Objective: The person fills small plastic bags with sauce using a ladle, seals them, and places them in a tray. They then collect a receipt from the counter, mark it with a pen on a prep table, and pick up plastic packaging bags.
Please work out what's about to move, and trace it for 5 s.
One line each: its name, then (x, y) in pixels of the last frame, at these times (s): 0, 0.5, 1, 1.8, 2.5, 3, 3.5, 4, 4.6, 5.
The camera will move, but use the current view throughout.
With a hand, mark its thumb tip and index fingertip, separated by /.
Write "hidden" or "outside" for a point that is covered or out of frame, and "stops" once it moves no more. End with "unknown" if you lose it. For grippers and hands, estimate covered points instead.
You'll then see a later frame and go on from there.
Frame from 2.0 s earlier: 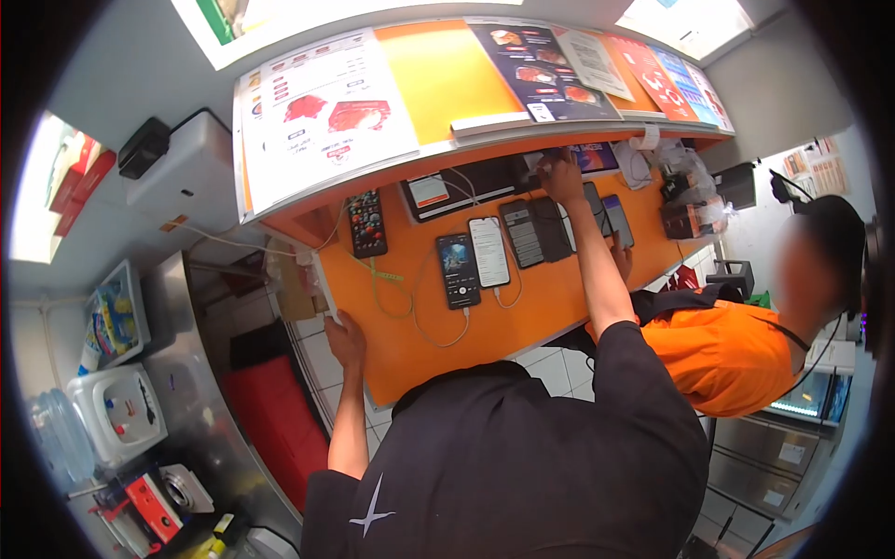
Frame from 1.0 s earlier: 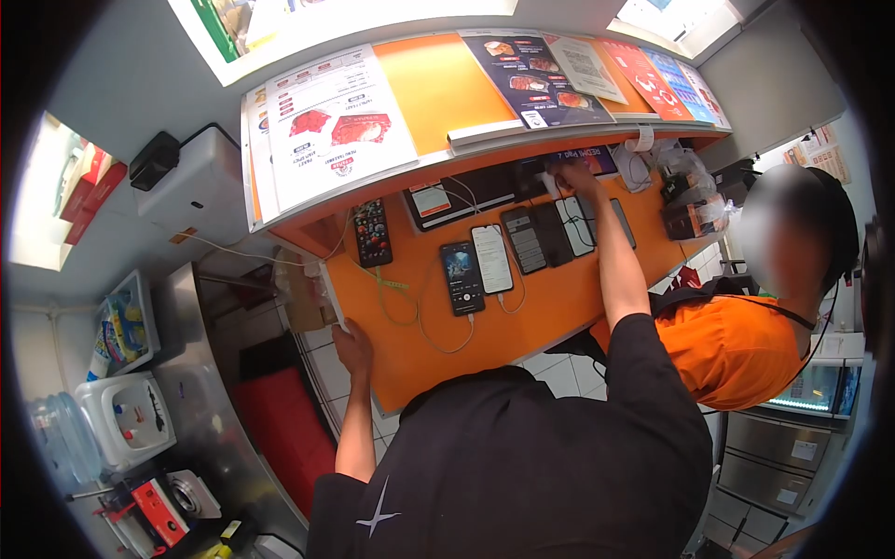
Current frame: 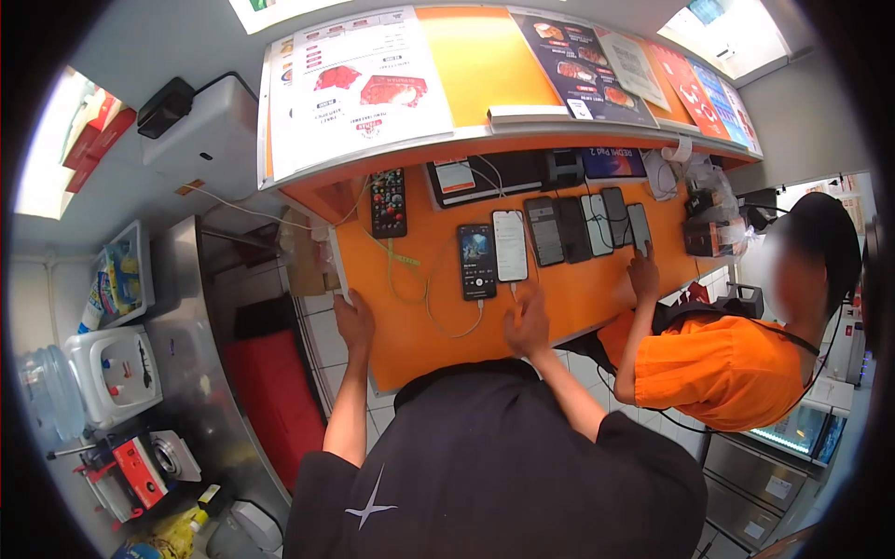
right hand: (513, 308)/(522, 290) (503, 334)/(506, 323) (510, 328)/(515, 314) (504, 329)/(510, 311) (507, 312)/(520, 291) (503, 328)/(511, 310) stops

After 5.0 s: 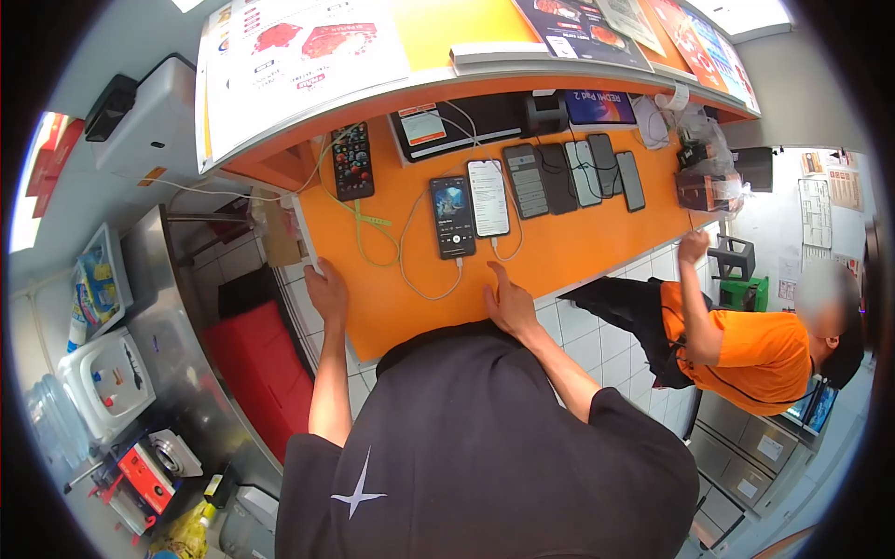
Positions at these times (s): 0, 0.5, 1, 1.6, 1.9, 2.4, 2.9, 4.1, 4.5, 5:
long white paper receipt: hidden (546, 91) (546, 91) (546, 91) (546, 91) hidden hidden (564, 96) (581, 110) (614, 128)
left hand: (323, 259)/(324, 274) (356, 274)/(341, 262) (363, 271)/(350, 263) (393, 279)/(379, 267) (421, 288)/(402, 284) (422, 302)/(405, 305) (562, 111)/(553, 82) (562, 101)/(559, 89) (583, 131)/(580, 117) (551, 140)/(554, 113)
right hand: (486, 290)/(493, 264) (486, 291)/(493, 270) (485, 317)/(494, 293) (521, 280)/(523, 272) (569, 261)/(569, 241) (585, 245)/(580, 223) (579, 255)/(574, 234) (597, 247)/(595, 229) (574, 97)/(574, 77) (620, 133)/(618, 126)

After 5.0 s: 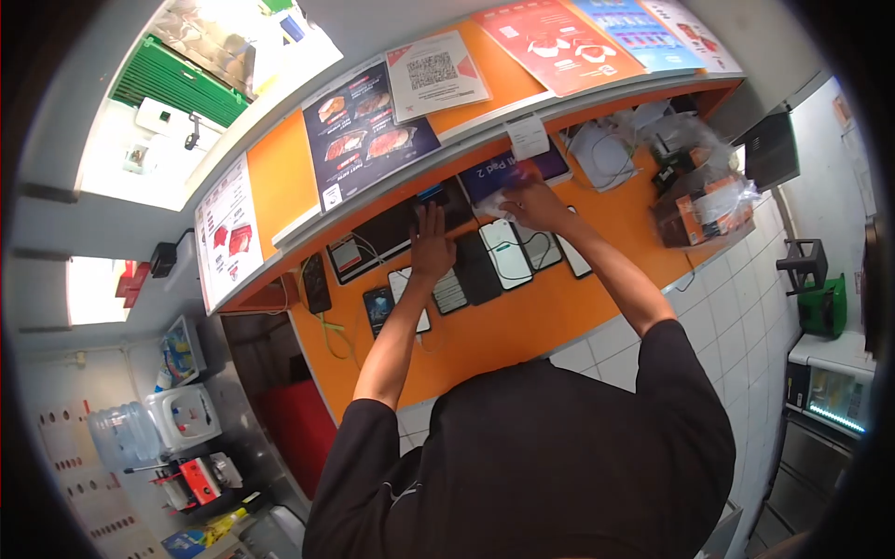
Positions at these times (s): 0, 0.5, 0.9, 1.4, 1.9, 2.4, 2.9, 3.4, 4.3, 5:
long white paper receipt: (494, 204) (647, 388) (686, 520) (752, 537) (774, 532) (789, 527) hidden hidden hidden hidden
left hand: (447, 236)/(443, 210) (618, 413)/(619, 394) (653, 528)/(653, 527) (726, 536)/(723, 534) (787, 498)/(785, 492) unknown
right hand: (505, 205)/(504, 198) (655, 400)/(661, 372) (719, 506)/(723, 490) (772, 537)/(780, 525) outside/(765, 557) outside outside outside unknown

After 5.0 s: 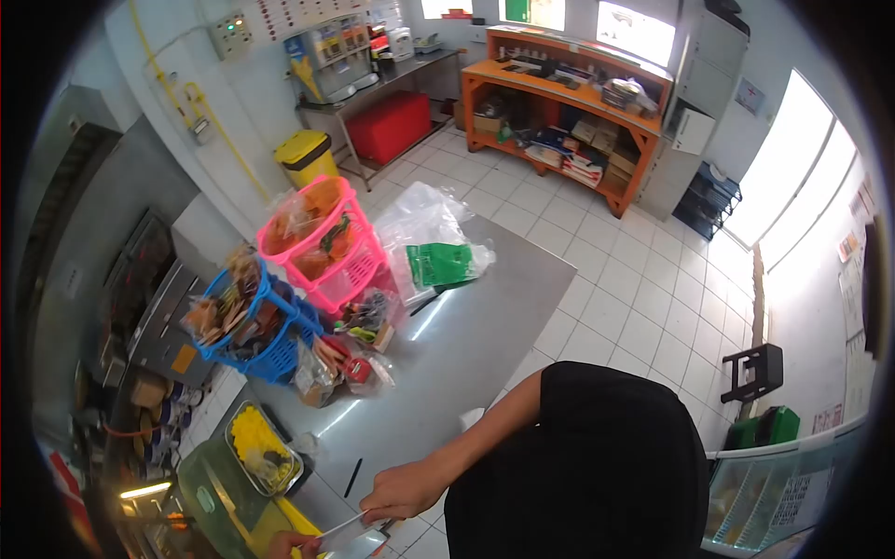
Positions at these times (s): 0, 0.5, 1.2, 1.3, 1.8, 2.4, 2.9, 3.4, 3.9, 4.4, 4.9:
long white paper receipt: (340, 528) (372, 496) (398, 468) (400, 462) (402, 457) (401, 457) (402, 457) (401, 457) (397, 454) (388, 447) (388, 447)
black pen: (354, 477) (354, 477) (354, 477) (354, 477) (350, 478) (412, 438) (411, 453) (411, 438) (381, 436) stops

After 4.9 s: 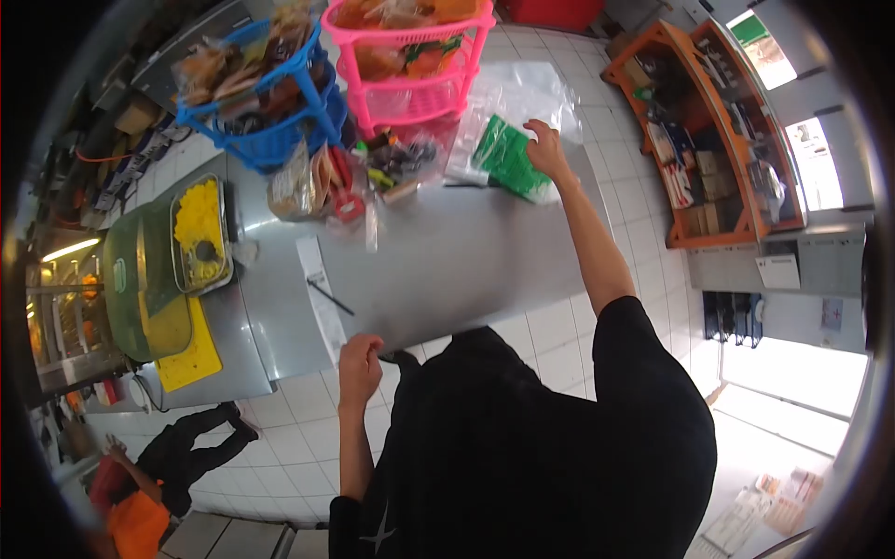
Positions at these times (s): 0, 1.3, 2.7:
green pack of plastic bags: (512, 158) (524, 185) (524, 185)
clear plastic bag: hidden (511, 120) (454, 269)
left hand: (371, 350)/(378, 345) (528, 147)/(528, 139) (412, 267)/(420, 279)
right hand: (532, 142)/(525, 126) (526, 118)/(524, 118) (535, 112)/(535, 101)

